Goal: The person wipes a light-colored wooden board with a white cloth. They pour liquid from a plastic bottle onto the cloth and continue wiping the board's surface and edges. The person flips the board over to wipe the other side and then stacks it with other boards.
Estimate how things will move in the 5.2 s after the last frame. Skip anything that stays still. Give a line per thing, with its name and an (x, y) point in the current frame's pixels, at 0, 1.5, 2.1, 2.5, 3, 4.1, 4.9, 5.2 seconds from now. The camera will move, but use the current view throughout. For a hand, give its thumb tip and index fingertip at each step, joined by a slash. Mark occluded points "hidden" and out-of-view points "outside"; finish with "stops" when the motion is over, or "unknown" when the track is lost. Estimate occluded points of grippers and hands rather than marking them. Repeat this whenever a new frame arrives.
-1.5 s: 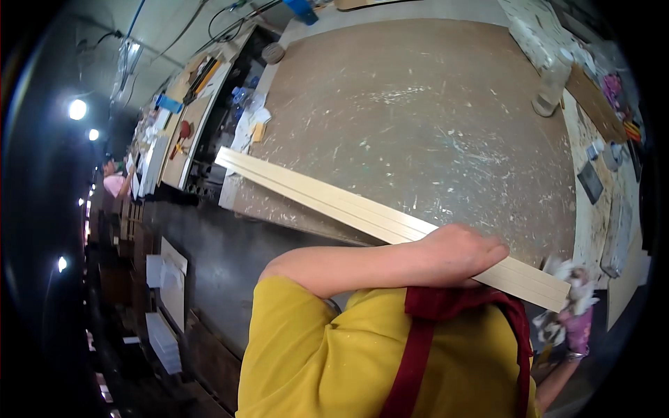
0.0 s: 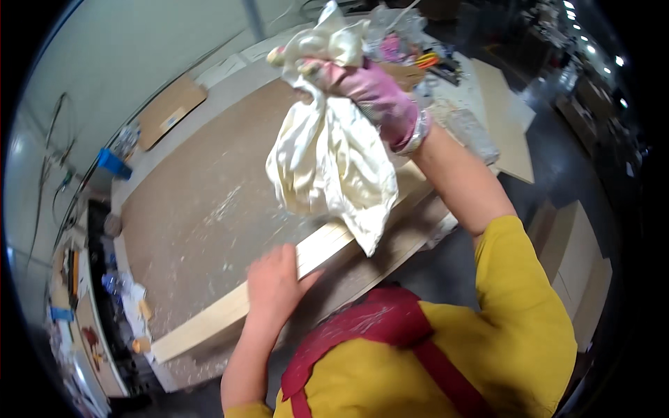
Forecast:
stack of light wooden boards: (317, 256) (252, 300) (209, 325) (226, 358) (247, 332) (264, 324) (285, 340) (277, 335)
white cloth: (329, 146) (117, 237) (172, 313) (183, 383) (203, 366) (203, 367) (223, 395) (227, 370)
left hand: (319, 273)/(293, 257) (115, 265)/(115, 258) (173, 325)/(176, 312) (185, 389)/(185, 386) (211, 370)/(204, 366) (215, 376)/(201, 368) (223, 393)/(221, 385) (222, 372)/(227, 369)
right hand: (306, 70)/(290, 62) (245, 231)/(227, 203) (240, 327)/(203, 302) (259, 352)/(218, 342) (268, 341)/(234, 321) (276, 334)/(238, 317) (300, 343)/(250, 326) (296, 343)/(247, 324)

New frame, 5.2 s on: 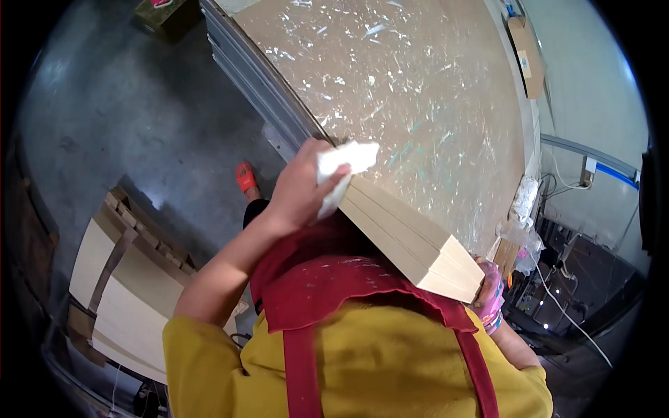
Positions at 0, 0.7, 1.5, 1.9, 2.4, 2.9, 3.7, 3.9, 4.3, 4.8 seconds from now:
stack of light wooden boards: (423, 254) (433, 233) (433, 244) (436, 247) (436, 248) (434, 245) (434, 244) (433, 243) (429, 238) (461, 276)
white cloth: (343, 169) (343, 169) (344, 169) (364, 174) (350, 187) (334, 178) (338, 173) (332, 172) (331, 170) (369, 209)
left hand: (344, 165)/(326, 156) (340, 172)/(331, 157) (349, 164)/(326, 171) (360, 179)/(349, 164) (335, 198)/(345, 174) (329, 187)/(335, 170) (336, 185)/(340, 165) (322, 184)/(324, 168) (321, 179)/(325, 165) (385, 278)/(389, 187)
right hand: (444, 294)/(476, 260) (470, 270)/(482, 249) (456, 274)/(477, 251) (454, 277)/(476, 250) (455, 276)/(478, 249) (454, 280)/(480, 250) (454, 281)/(477, 251) (456, 282)/(477, 251) (453, 282)/(480, 249) (431, 289)/(457, 247)

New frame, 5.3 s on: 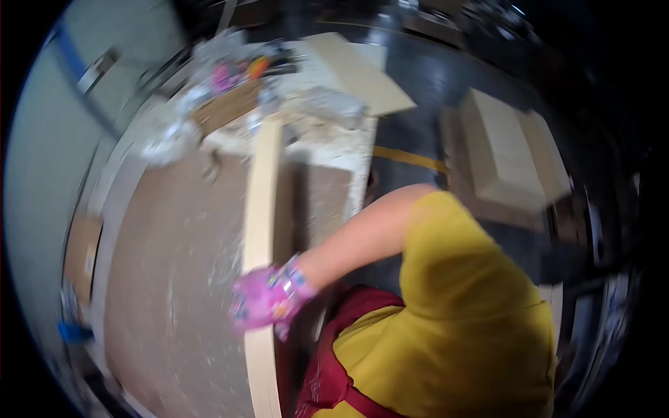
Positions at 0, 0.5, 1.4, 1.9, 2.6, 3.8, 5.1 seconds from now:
stack of light wooden boards: (266, 261) (262, 212) (258, 226) (289, 271) (286, 273) (277, 269) (277, 352)
white cloth: hidden hidden hidden (214, 285) (214, 285) (214, 285) outside
clear plastic bottle: (207, 165) (207, 165) (207, 165) (165, 298) (179, 319) (183, 153) (218, 145)
left hand: outside (188, 287)/(179, 279) (174, 166)/(162, 169) (181, 325)/(157, 311) (184, 344)/(170, 323) (181, 160)/(165, 149) outside
right hand: (286, 335)/(249, 322) (263, 303)/(251, 287) (242, 295)/(238, 289) (282, 339)/(268, 336) (285, 330)/(268, 329) (289, 349)/(258, 346) (291, 318)/(251, 310)

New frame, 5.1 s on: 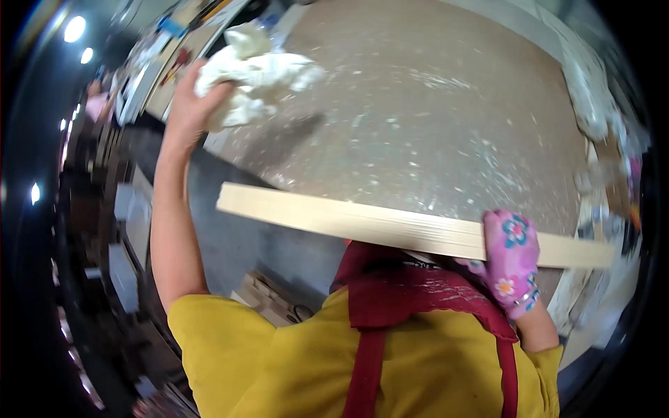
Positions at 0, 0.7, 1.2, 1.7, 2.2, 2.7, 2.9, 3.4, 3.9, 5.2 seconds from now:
stack of light wooden boards: (429, 234) (398, 208) (418, 214) (414, 214) (395, 212) (377, 217) (376, 217) (384, 241) (374, 255) (418, 256)
white cloth: (251, 77) (237, 191) (250, 190) (297, 227) (293, 228) (281, 217) (264, 183) (251, 187) (292, 209) (275, 198)
left hand: (230, 86)/(223, 69) (250, 191)/(262, 180) (266, 202)/(267, 190) (299, 212)/(310, 213) (292, 203)/(309, 208) (285, 203)/(295, 202) (283, 204)/(276, 182) (257, 183)/(272, 178) (292, 210)/(301, 208) (282, 204)/(299, 199)
right hand: (468, 259)/(487, 218) (444, 251)/(449, 206) (432, 256)/(468, 204) (436, 256)/(466, 206) (414, 251)/(435, 198) (391, 251)/(411, 198) (384, 254)/(403, 198) (401, 259)/(398, 209) (402, 250)/(391, 211) (445, 226)/(444, 220)

